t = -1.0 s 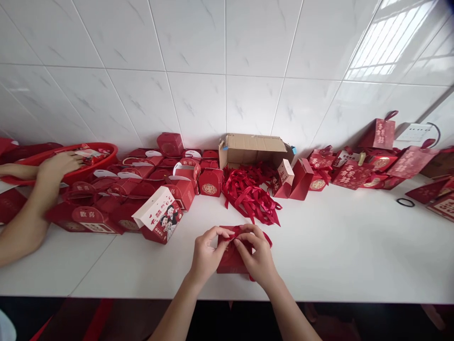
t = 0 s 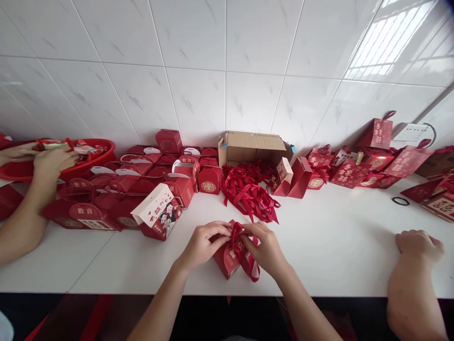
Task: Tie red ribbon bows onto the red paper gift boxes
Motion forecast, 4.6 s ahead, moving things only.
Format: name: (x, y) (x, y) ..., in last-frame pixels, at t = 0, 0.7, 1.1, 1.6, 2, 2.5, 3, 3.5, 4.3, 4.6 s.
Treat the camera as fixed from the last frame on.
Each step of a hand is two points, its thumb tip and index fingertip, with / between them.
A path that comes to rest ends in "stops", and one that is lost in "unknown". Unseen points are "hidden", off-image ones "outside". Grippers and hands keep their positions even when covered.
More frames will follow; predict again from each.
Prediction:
red satin ribbon: (237, 237) (237, 249) (236, 251) (234, 252) (234, 251) (234, 241) stops
left hand: (228, 237)/(232, 238) (225, 236)/(229, 238) (221, 231)/(224, 235) (222, 240)/(223, 241) (226, 236)/(219, 241) (228, 235)/(223, 236) (233, 231)/(221, 238) (235, 238)/(229, 236) stops
right hand: (245, 237)/(238, 231) (243, 235)/(229, 234) (243, 238)/(226, 242) (246, 241)/(226, 245) (245, 240)/(226, 246) (244, 232)/(236, 224) (242, 229)/(241, 230) (251, 230)/(250, 231) (250, 229)/(251, 235) (253, 247)/(249, 223)

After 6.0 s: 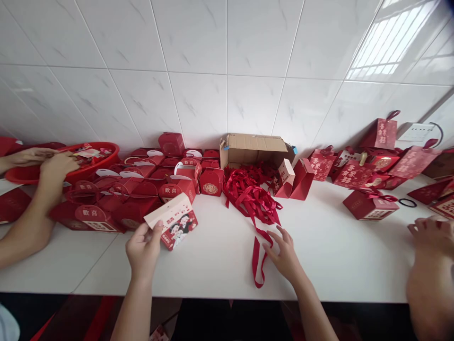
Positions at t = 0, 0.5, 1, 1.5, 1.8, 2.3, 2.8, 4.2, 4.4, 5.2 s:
red and cream gift box with cartoon couple: (174, 223) (252, 241) (340, 181) (316, 182) stops
red satin ribbon: (258, 256) (258, 256) (258, 256) (258, 256) (264, 259) (253, 268) (285, 256) (280, 248) (283, 254) (266, 248)
red paper gift box: (178, 189) (178, 189) (178, 189) (178, 189) (178, 189) (178, 189) (182, 194) (231, 251) (232, 247) (244, 247)
left hand: (166, 224)/(165, 221) (225, 254)/(222, 232) (221, 261)/(222, 245) (221, 263)/(222, 248) (222, 264)/(223, 250) (230, 264)/(233, 259) (188, 197)/(176, 191) (223, 277)/(232, 249) (220, 268)/(234, 245) (239, 249)/(247, 240)
right hand: (265, 244)/(266, 232) (262, 247)/(263, 234) (328, 189)/(341, 192) (289, 208)/(294, 208) (264, 263)/(267, 266) (271, 256)/(266, 268) (323, 241)/(319, 250) unknown

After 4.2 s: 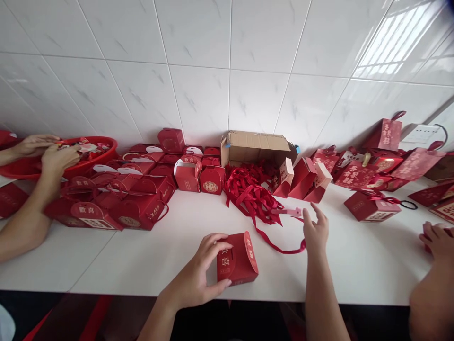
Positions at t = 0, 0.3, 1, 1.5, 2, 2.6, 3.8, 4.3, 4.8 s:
red satin ribbon: (282, 250) (286, 257) (270, 252) (267, 252) (268, 250) (248, 241) (224, 243) (218, 242) (211, 241)
left hand: (223, 279)/(233, 250) (220, 269)/(235, 246) (240, 251)/(248, 242) (240, 246)/(247, 243) (238, 245)/(248, 242) (231, 236)/(236, 242) (213, 249)/(210, 244) (210, 243)/(209, 239) (191, 236)/(185, 231)

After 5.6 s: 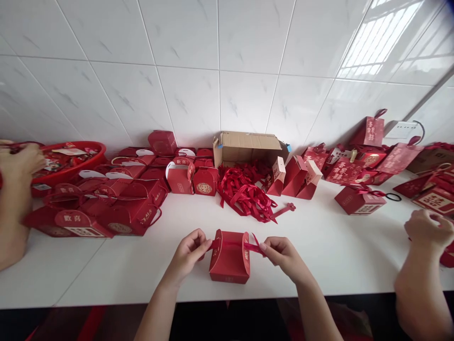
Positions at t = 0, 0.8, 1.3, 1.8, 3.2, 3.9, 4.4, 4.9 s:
red satin ribbon: (234, 244) (228, 247) (228, 247) (238, 246) (229, 243) (219, 226) (218, 224) (237, 211)
left hand: (210, 238)/(201, 247) (199, 239)/(188, 243) (204, 242)/(196, 247) (195, 249)/(192, 252) (163, 224)/(169, 217) (214, 195)/(220, 187) (213, 196)/(221, 194) (236, 211)/(224, 197)
right hand: (259, 243)/(269, 259) (252, 237)/(259, 251) (252, 241)/(264, 255) (271, 239)/(271, 249) (294, 227)/(289, 224) (266, 197)/(257, 205) (267, 194)/(256, 199) (240, 217)/(231, 207)

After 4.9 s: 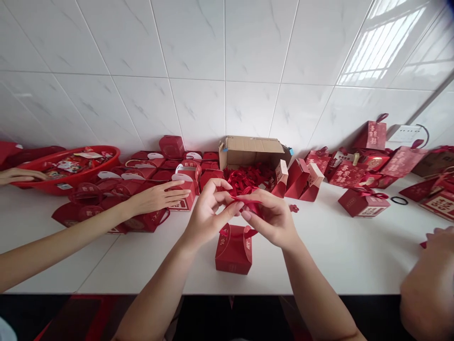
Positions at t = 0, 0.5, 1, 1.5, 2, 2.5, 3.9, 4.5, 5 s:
red satin ribbon: (242, 204) (235, 210) (236, 226) (237, 239) (239, 242) (242, 240) (240, 235) (245, 220) (245, 231)
left hand: (242, 205)/(230, 192) (228, 197)/(232, 191) (191, 214)/(183, 198) (215, 236)/(213, 231) (231, 241)/(223, 247) (231, 244)/(223, 233) (230, 233)/(221, 246) (245, 217)/(251, 213) (242, 234)/(249, 233)
right hand: (245, 210)/(237, 200) (252, 210)/(235, 214) (293, 233)/(288, 232) (278, 239)/(274, 233) (254, 243)/(263, 256) (269, 235)/(269, 254) (246, 235)/(243, 239) (244, 236)/(242, 248) (244, 239)/(237, 243)

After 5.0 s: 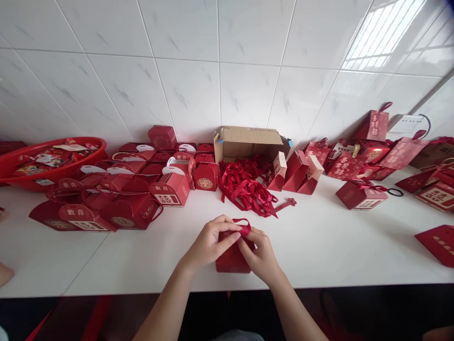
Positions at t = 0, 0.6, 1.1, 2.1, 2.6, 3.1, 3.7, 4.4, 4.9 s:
red satin ribbon: (241, 229) (237, 231) (237, 231) (241, 245) (243, 249) (244, 255) (243, 254) (241, 247) (242, 246)
red paper gift box: (233, 254) (234, 253) (233, 253) (235, 259) (236, 262) (236, 261) (236, 261) (237, 260) (240, 263)
left hand: (238, 233)/(245, 232) (232, 232)/(234, 234) (230, 231)/(233, 232) (233, 242)/(237, 243) (235, 244)/(242, 248) (231, 243)/(235, 248) (234, 241)/(237, 251) (229, 243)/(229, 249) (243, 240)/(230, 249)
right hand: (239, 238)/(232, 242) (243, 238)/(239, 233) (240, 237)/(235, 240) (251, 242)/(244, 240) (252, 244)/(238, 231) (254, 242)/(234, 251) (253, 246)/(235, 258) (256, 237)/(247, 236) (251, 238)/(244, 236)

